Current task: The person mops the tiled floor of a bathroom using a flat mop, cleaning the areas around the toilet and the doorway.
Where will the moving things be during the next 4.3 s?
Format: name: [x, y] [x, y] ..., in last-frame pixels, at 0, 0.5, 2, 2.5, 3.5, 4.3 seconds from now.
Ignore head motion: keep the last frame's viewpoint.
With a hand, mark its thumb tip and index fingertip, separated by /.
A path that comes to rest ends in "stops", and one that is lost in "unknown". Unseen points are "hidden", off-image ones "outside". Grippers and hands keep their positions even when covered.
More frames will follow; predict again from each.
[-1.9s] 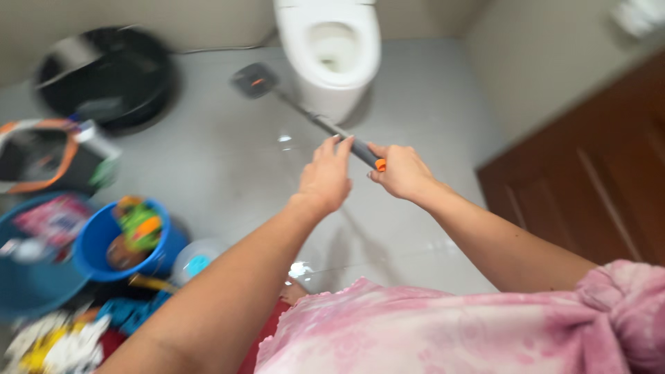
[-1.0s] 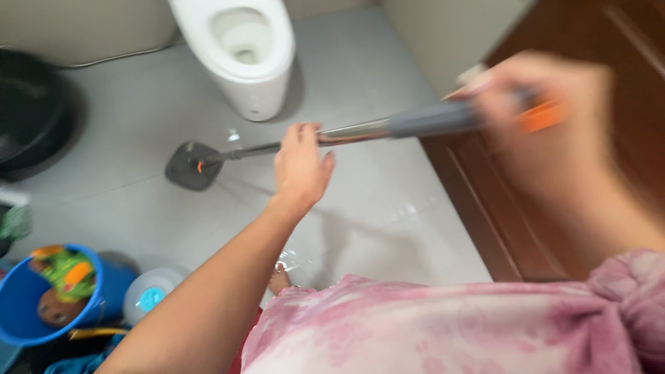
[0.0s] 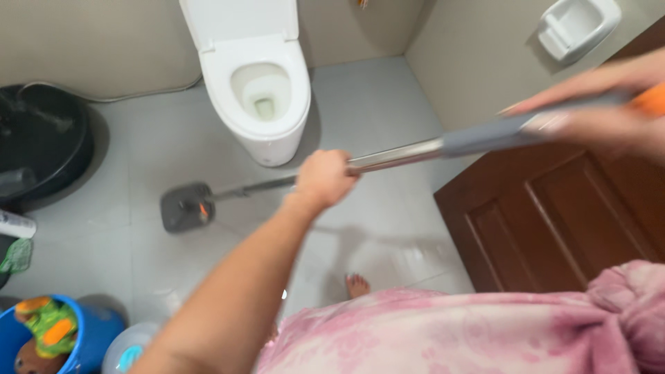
gray flat mop with metal pole and orange loop: [351, 166] [280, 130] [244, 77] [356, 250] [259, 70] [430, 205]
left hand: [353, 176]/[344, 172] [273, 151]/[259, 143] [253, 74]/[251, 94] [347, 277]/[343, 303] [255, 95]/[255, 105] [393, 217]/[399, 249]
right hand: [510, 141]/[500, 118] [385, 15]/[396, 33] unknown

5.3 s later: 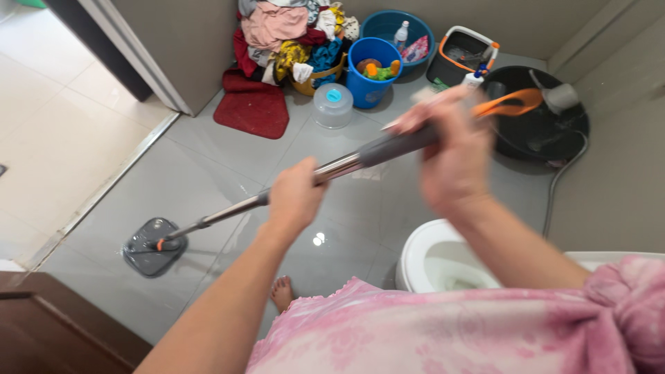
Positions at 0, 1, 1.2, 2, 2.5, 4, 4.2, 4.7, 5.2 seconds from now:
gray flat mop with metal pole and orange loop: [268, 197] [361, 178] [312, 185] [209, 207] [424, 188] [364, 162] [293, 159] [228, 135] [331, 50]
left hand: [326, 179]/[313, 178] [450, 155]/[435, 157] [395, 160]/[380, 158] [258, 173]/[250, 179] [516, 181]/[506, 175] [422, 147]/[411, 141] [333, 153]/[322, 152] [267, 144]/[258, 143] [369, 21]/[362, 26]
right hand: [432, 104]/[438, 108] outside/[647, 44] [549, 19]/[545, 37] [314, 142]/[318, 143] outside [634, 16]/[622, 36] [412, 61]/[424, 65] [333, 99]/[314, 90] outside

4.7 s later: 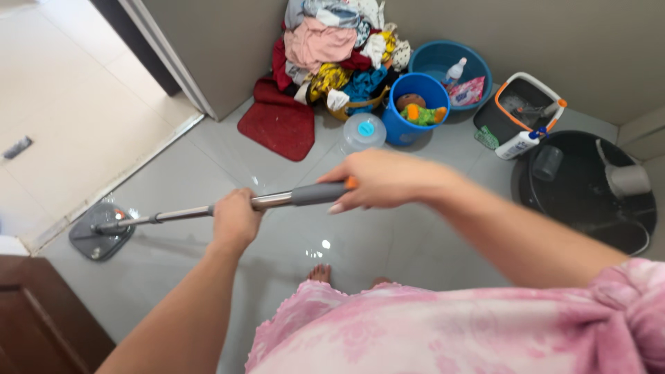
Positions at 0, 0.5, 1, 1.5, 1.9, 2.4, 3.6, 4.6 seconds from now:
gray flat mop with metal pole and orange loop: [211, 211] [351, 129] [315, 154] [233, 223] [313, 194] [380, 165] [363, 213] [236, 206]
left hand: [263, 206]/[253, 203] [403, 100]/[395, 101] [334, 127]/[322, 128] [283, 207]/[264, 206] [339, 165]/[320, 155] [380, 106]/[360, 97] [506, 95]/[522, 59] [301, 133]/[292, 142]
right hand: [331, 214]/[315, 187] [564, 13]/outside [465, 55]/[429, 33] [333, 214]/[282, 208] [409, 185]/[376, 190] [442, 123]/[426, 129] [338, 157]/[312, 153] [287, 161]/[257, 194]

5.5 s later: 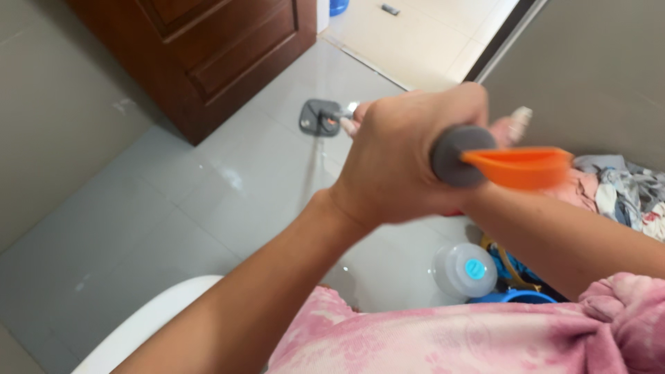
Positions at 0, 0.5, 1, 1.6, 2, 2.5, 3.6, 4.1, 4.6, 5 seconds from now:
gray flat mop with metal pole and orange loop: [351, 112] [319, 48] [344, 98] [421, 220] [364, 89] [362, 99] [396, 165] [356, 122] [483, 316] [511, 347]
left hand: [505, 143]/[462, 139] [366, 88]/[357, 82] [414, 158]/[395, 155] outside/[658, 292] [425, 170]/[421, 81] [371, 152]/[391, 120] [387, 182]/[399, 154] [358, 183]/[381, 145] [472, 316]/[482, 295] [499, 347]/[516, 325]
right hand: [380, 148]/[387, 149] [333, 82]/[335, 81] [353, 141]/[352, 135] [493, 319]/[454, 251] [395, 98]/[409, 84] [367, 149]/[385, 143] [449, 254]/[463, 218] [398, 207]/[396, 186] outside outside

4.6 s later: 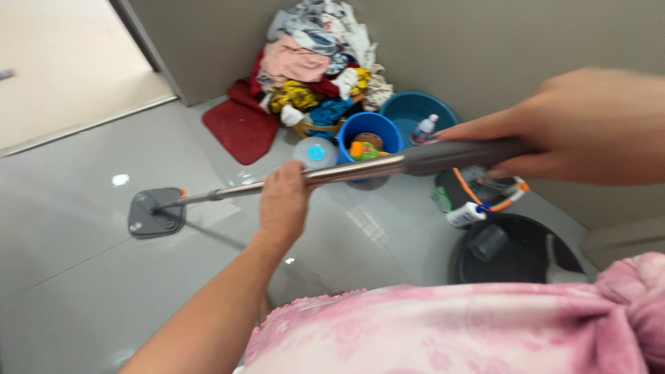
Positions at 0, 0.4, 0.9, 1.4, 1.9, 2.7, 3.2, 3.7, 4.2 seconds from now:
gray flat mop with metal pole and orange loop: [306, 178] [333, 170] [219, 153] [310, 169] [253, 166] [282, 172] [287, 162] [84, 178] [109, 144]
left hand: [314, 184]/[302, 169] [341, 176]/[330, 158] [262, 193]/[244, 149] [356, 183]/[351, 178] [302, 177]/[293, 164] [291, 189]/[284, 176] [345, 159]/[333, 156] [155, 195]/[135, 169] [152, 165]/[141, 146]
right hand: [501, 173]/[447, 136] [518, 211]/[476, 165] [308, 188]/[284, 167] [513, 212]/[454, 168] [401, 190]/[368, 157] [416, 209]/[366, 174] [507, 117]/[465, 79] [180, 199]/[150, 182] [195, 132]/[186, 107]

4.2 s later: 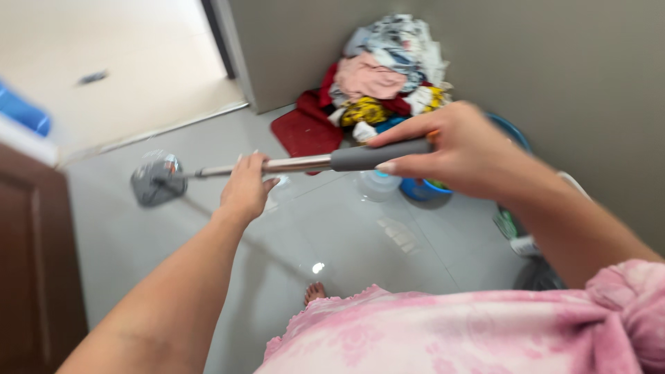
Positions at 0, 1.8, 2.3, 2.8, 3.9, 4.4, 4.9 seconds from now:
gray flat mop with metal pole and orange loop: [266, 166] outside outside outside outside outside outside
left hand: [275, 181]/[265, 162] outside outside outside outside outside outside
right hand: [390, 172]/[373, 145] outside unknown

